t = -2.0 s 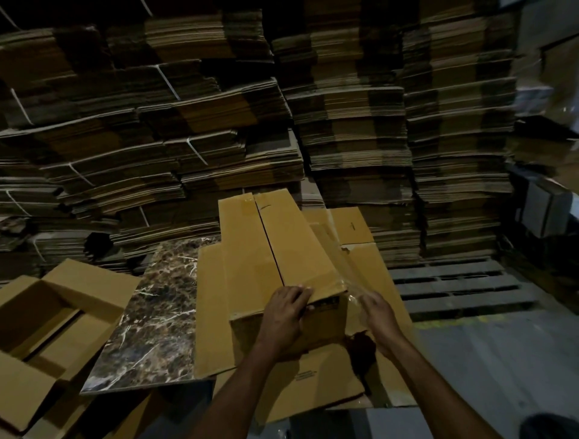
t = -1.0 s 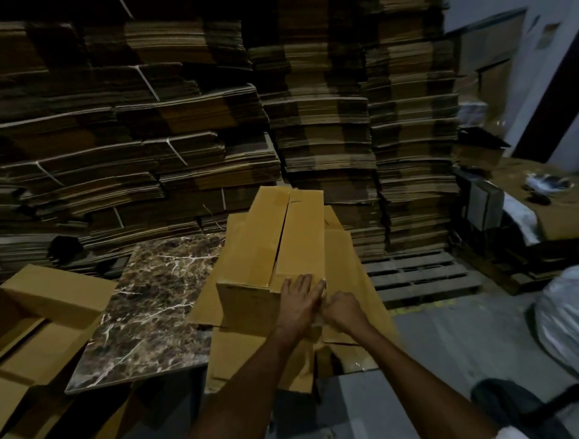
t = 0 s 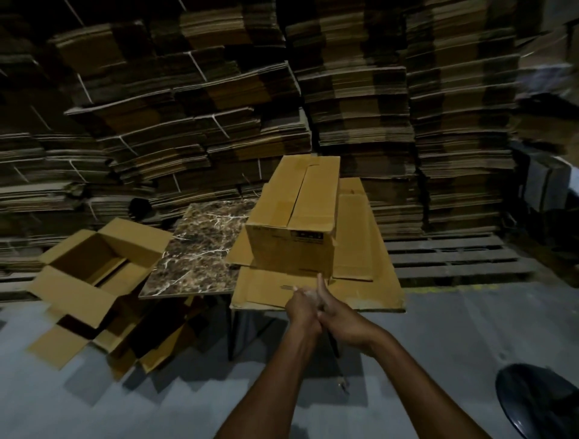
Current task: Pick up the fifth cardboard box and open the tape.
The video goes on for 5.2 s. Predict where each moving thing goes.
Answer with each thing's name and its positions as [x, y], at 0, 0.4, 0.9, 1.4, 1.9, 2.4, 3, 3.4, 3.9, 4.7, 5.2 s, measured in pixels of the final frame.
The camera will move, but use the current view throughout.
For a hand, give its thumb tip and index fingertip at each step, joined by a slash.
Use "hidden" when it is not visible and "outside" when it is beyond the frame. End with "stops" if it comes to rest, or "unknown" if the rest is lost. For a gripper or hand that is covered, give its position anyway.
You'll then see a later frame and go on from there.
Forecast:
brown Crompton cardboard box: [297, 213] [297, 213] [297, 213] [297, 213] [297, 213] [294, 211] [298, 219] [305, 218] [304, 222] [298, 222] [300, 222]
strip of clear packing tape: [312, 297] [324, 300] [328, 306] [265, 367] hidden hidden hidden hidden hidden hidden hidden
left hand: [305, 287]/[307, 289] [312, 266]/[305, 269] [305, 274]/[310, 277] [285, 292]/[284, 308] [286, 245]/[280, 243] [278, 217]/[257, 210] [293, 219]/[274, 220] [305, 223]/[284, 219] [304, 225]/[284, 220] [245, 203]/[235, 192] [263, 222]/[271, 225]
right hand: [307, 313]/[320, 273] [317, 307]/[328, 291] [321, 266]/[316, 273] [313, 317]/[309, 307] [296, 249]/[301, 240] [293, 231]/[319, 212] [336, 224]/[341, 210] [356, 220]/[377, 191] [334, 220]/[346, 221] [342, 222]/[344, 224] [339, 218]/[337, 223]

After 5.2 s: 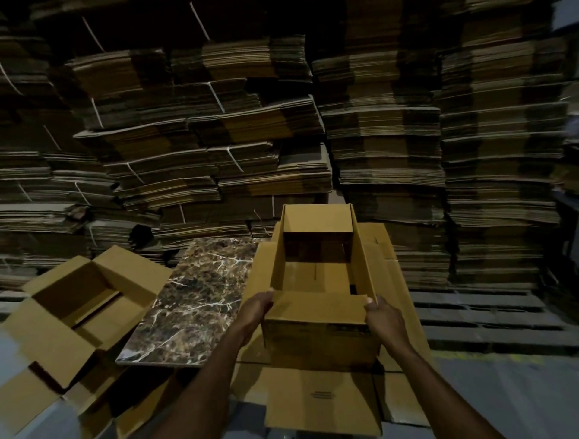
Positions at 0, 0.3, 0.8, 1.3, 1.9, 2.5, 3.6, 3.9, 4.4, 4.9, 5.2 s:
brown Crompton cardboard box: [318, 288] [324, 291] [312, 292] [366, 290] [368, 291] [366, 296] [341, 302] [341, 301] [333, 305] [311, 310] [298, 312]
left hand: [274, 293]/[283, 297] [281, 291]/[271, 278] [310, 350]/[313, 312] [258, 301]/[273, 289] [329, 299]/[298, 279] [270, 252]/[257, 235] [237, 299]/[237, 308] [237, 297]/[237, 307] [323, 334]/[309, 311] [268, 334]/[275, 320] [286, 332]/[291, 315]
right hand: [370, 296]/[366, 300] [373, 320]/[380, 310] [379, 315]/[354, 296] [313, 325]/[313, 313] [351, 327]/[345, 314] [348, 324]/[344, 314] [357, 286]/[370, 290] [374, 278]/[397, 257] [451, 302]/[447, 313] [402, 341]/[405, 343] [394, 303]/[393, 314]

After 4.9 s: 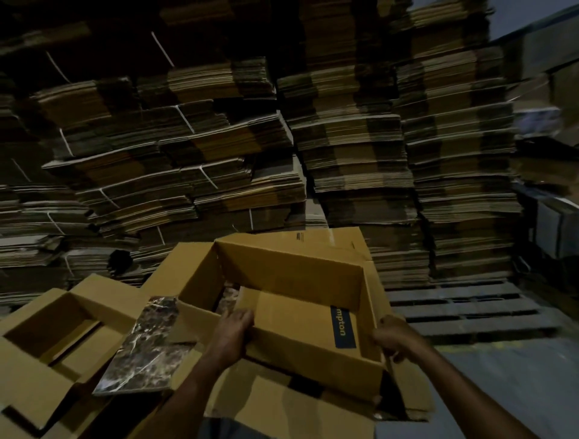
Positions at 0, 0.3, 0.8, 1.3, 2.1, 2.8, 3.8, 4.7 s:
brown Crompton cardboard box: [285, 317] [275, 319] [268, 318] [254, 244] [255, 234] [278, 244] [295, 222] [316, 279]
left hand: [245, 345]/[250, 330] [260, 341]/[265, 324] [263, 227]/[268, 241] [238, 173]/[249, 182] [243, 197]/[242, 197] [271, 239]/[266, 239] [173, 316]/[172, 287] [227, 364]/[244, 359]
right hand: [370, 337]/[373, 338] [361, 301]/[361, 312] [356, 308]/[349, 304] [364, 271]/[359, 254] [399, 244]/[375, 259] [374, 241]/[373, 243] [310, 246]/[310, 245] [358, 360]/[357, 347]

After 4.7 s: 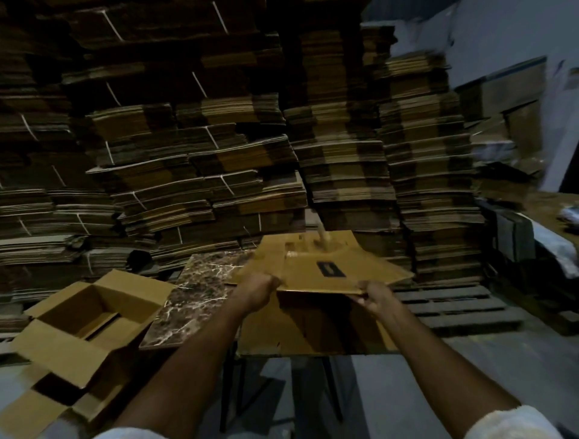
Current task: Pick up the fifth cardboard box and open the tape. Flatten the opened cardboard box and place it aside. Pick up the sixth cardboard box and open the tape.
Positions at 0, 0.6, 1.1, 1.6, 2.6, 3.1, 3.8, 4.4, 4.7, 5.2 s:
brown Crompton cardboard box: [317, 267] [316, 254] [313, 289] [315, 301] [318, 298] [310, 284] stops
taped Crompton cardboard box: [92, 321] [92, 321] [92, 321] [92, 321] [92, 321] [92, 321] [92, 321] [99, 314] [99, 316] [90, 270]
left hand: [269, 288]/[280, 287] [267, 285]/[282, 272] [271, 328]/[281, 314] [275, 355]/[279, 332] [274, 376]/[269, 344] [235, 365]/[226, 374] [141, 320]/[137, 330] [125, 342]/[118, 326] [116, 334]/[114, 350] [26, 252]/[40, 262]
right hand: [356, 286]/[355, 279] [358, 265]/[361, 260] [367, 320]/[363, 322] [361, 345]/[362, 351] [355, 353]/[367, 372] [289, 344]/[299, 351] [176, 308]/[180, 313] [137, 306]/[138, 309] [143, 307]/[144, 311] [101, 282]/[125, 285]

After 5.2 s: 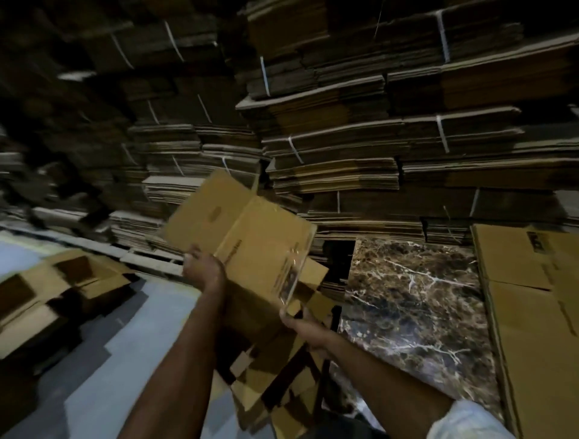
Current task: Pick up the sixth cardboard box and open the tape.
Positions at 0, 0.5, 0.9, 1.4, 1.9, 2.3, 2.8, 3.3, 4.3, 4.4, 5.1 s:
taped Crompton cardboard box: [249, 253] [273, 151] outside outside outside outside outside outside outside outside outside
piece of clear packing tape: hidden outside outside outside outside outside outside outside [571, 300] [569, 293] [553, 298]
left hand: [188, 247]/[203, 258] [167, 241]/[195, 227] [424, 295]/[438, 284] outside outside outside outside outside outside outside outside
right hand: [278, 309]/[300, 302] [355, 288]/[411, 210] outside outside outside outside outside outside outside outside outside

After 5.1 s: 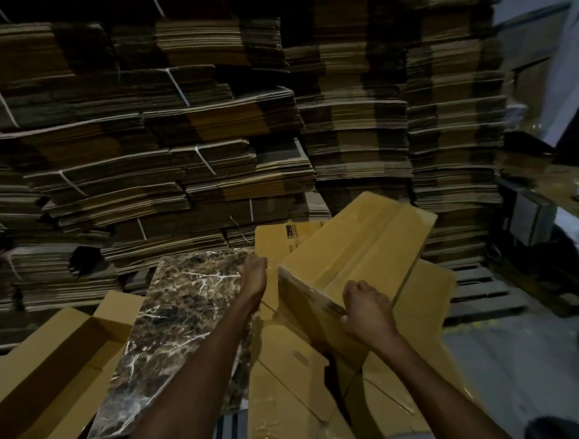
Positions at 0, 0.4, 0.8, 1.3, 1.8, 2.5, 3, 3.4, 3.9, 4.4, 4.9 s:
taped Crompton cardboard box: [355, 272] [352, 267] [342, 266] [334, 264] [334, 265] [334, 265] [333, 264] [333, 268] [331, 268] [318, 279] [329, 277]
piece of clear packing tape: [267, 265] [256, 262] [269, 274] [273, 295] [277, 317] [289, 314] [276, 304] [263, 304] hidden hidden hidden
left hand: [269, 256]/[272, 269] [247, 257]/[248, 257] [281, 273]/[269, 261] [257, 297]/[260, 305] [288, 323]/[283, 318] [300, 305]/[299, 308] [281, 301]/[279, 299] [270, 304]/[263, 308] [315, 301]/[289, 298] [249, 290]/[229, 277] [321, 317]/[285, 266]
right hand: [343, 315]/[347, 296] [316, 304]/[331, 288] [313, 306]/[324, 284] [315, 301]/[325, 283] [317, 307]/[325, 283] [321, 312]/[325, 285] [318, 312]/[324, 286] [306, 297]/[304, 297] [309, 278]/[304, 284] [365, 236]/[358, 235] [301, 268]/[318, 264]

